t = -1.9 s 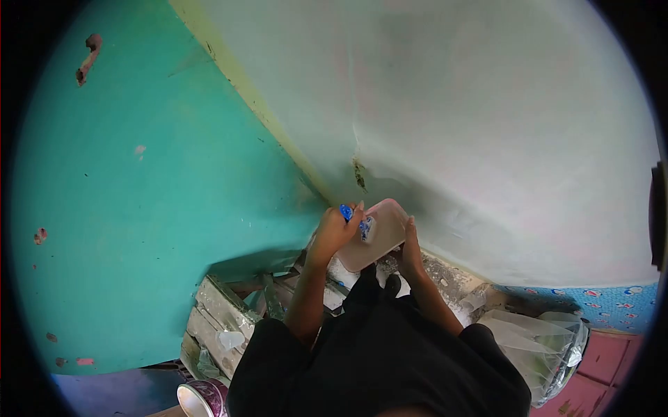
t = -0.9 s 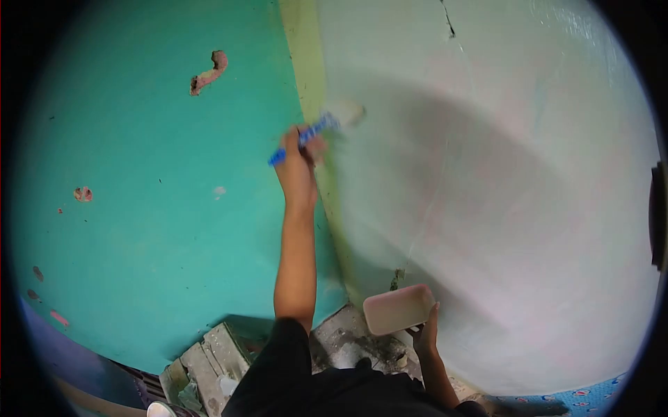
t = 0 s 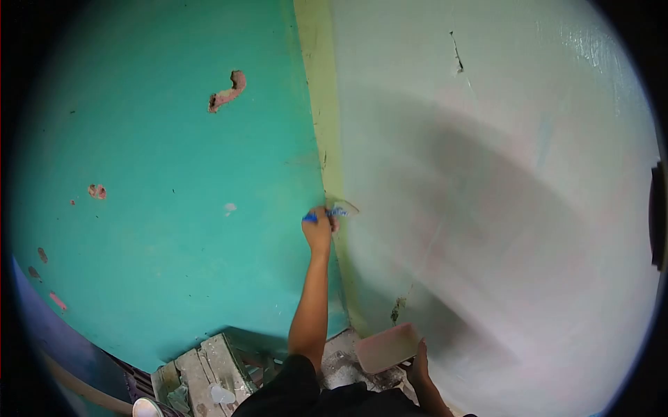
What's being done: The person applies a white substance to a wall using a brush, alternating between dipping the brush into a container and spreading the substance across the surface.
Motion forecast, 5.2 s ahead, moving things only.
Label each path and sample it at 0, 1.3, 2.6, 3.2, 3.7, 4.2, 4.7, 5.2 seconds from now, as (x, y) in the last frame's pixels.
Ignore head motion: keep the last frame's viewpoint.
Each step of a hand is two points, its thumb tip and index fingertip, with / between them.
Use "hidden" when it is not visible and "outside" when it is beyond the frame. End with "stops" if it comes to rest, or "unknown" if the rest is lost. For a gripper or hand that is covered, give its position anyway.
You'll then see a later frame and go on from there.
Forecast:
blue-handled paintbrush: (333, 213) (337, 226) (340, 213) outside (353, 197) (357, 100) (360, 183) (362, 138)
left hand: (321, 206)/(328, 210) (324, 223)/(332, 223) (327, 211)/(335, 212) outside (334, 202)/(344, 202) (342, 83)/(350, 95) (339, 188)/(350, 187) (349, 123)/(359, 142)

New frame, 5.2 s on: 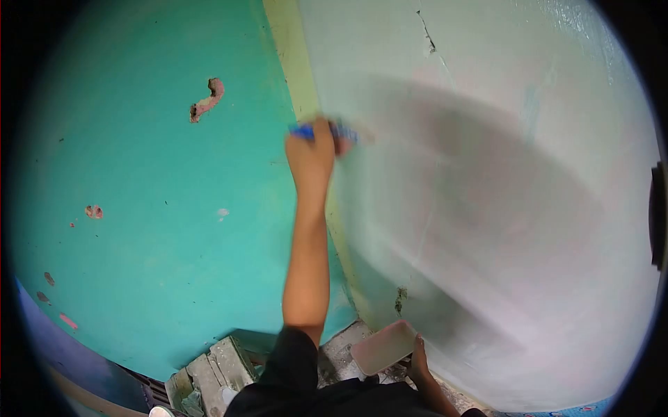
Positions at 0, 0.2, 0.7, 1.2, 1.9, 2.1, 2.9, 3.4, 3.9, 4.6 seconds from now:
blue-handled paintbrush: (336, 132) (305, 6) (351, 232) (332, 125) (353, 274) (356, 259) (350, 223) (359, 243) (320, 116) (346, 301)
left hand: (321, 119)/(334, 137) outside/(300, 2) (336, 236)/(346, 236) (312, 115)/(331, 123) (342, 272)/(349, 275) (346, 253)/(353, 259) (336, 227)/(346, 225) (350, 236)/(359, 245) (298, 117)/(317, 115) (328, 287)/(340, 298)

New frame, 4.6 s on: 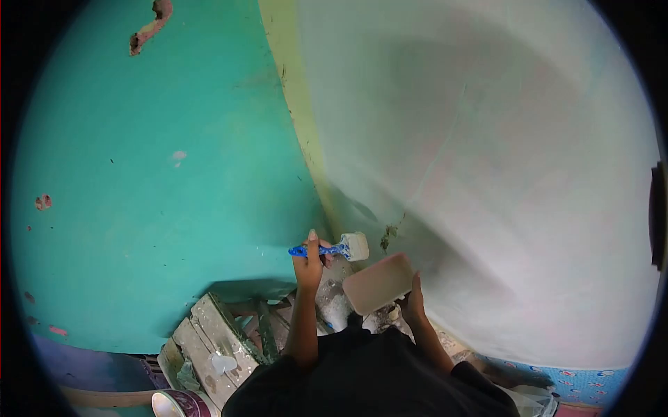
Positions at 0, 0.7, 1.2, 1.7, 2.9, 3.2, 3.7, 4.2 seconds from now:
blue-handled paintbrush: (334, 250) (359, 261) (362, 259) (341, 258) outside (344, 128) outside hidden
pink rectangular plastic container: (379, 284) (368, 273) (371, 272) (372, 267) (379, 274) (382, 278) (377, 280) (374, 280)
left hand: (312, 234)/(327, 245) (360, 244)/(355, 256) (366, 245)/(360, 252) (322, 243)/(331, 252) outside (321, 136)/(336, 133) outside unknown
right hand: (420, 274)/(402, 270) (410, 261)/(390, 258) (412, 261)/(392, 256) (415, 261)/(396, 255) (417, 264)/(402, 263) (422, 266)/(406, 266) (415, 265)/(400, 267) (415, 264)/(398, 264)

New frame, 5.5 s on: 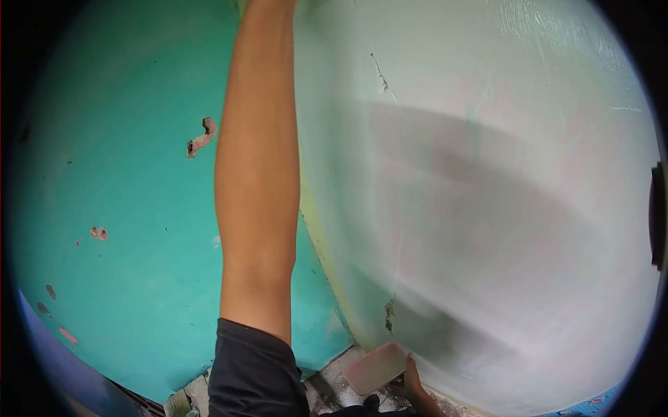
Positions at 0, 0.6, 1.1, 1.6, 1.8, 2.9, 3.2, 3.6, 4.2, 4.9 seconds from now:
blue-handled paintbrush: hidden (368, 284) (324, 120) (316, 158) (313, 172) (328, 225) (332, 237) (342, 293) (289, 159) (312, 243)
pink rectangular plastic container: hidden (384, 370) (377, 369) (376, 363) (379, 364) (377, 363) (381, 366) (377, 367) (371, 369) (367, 365)

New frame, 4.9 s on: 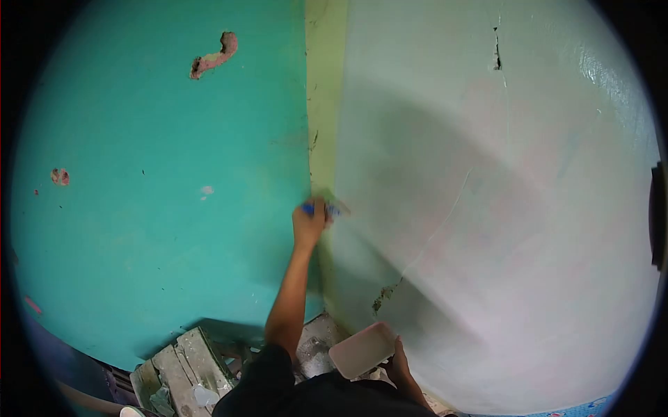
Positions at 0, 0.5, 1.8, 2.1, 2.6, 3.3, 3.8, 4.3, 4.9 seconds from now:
blue-handled paintbrush: (328, 210) hidden hidden outside (320, 148) (324, 72) (328, 18) (334, 54) outside
left hand: (321, 198)/(325, 213) outside unknown

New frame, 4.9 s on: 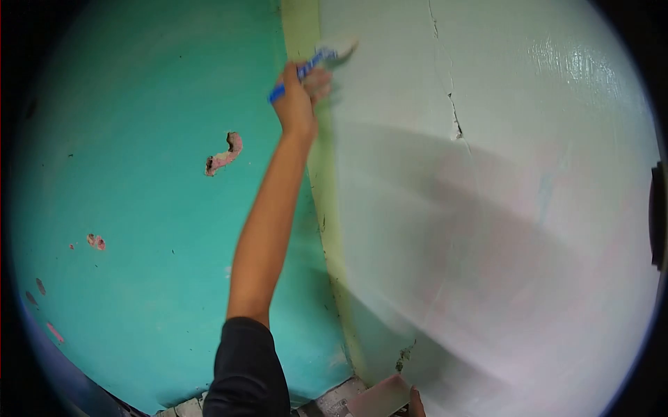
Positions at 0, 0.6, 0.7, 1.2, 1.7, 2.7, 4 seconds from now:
blue-handled paintbrush: (312, 65) (333, 344) (334, 368) (342, 377) (368, 378) (365, 370) outside
left hand: (290, 63)/(306, 66) (317, 335)/(327, 342) (322, 355)/(330, 366) (337, 364)/(334, 376) (370, 367)/(363, 375) (357, 357)/(357, 365) outside

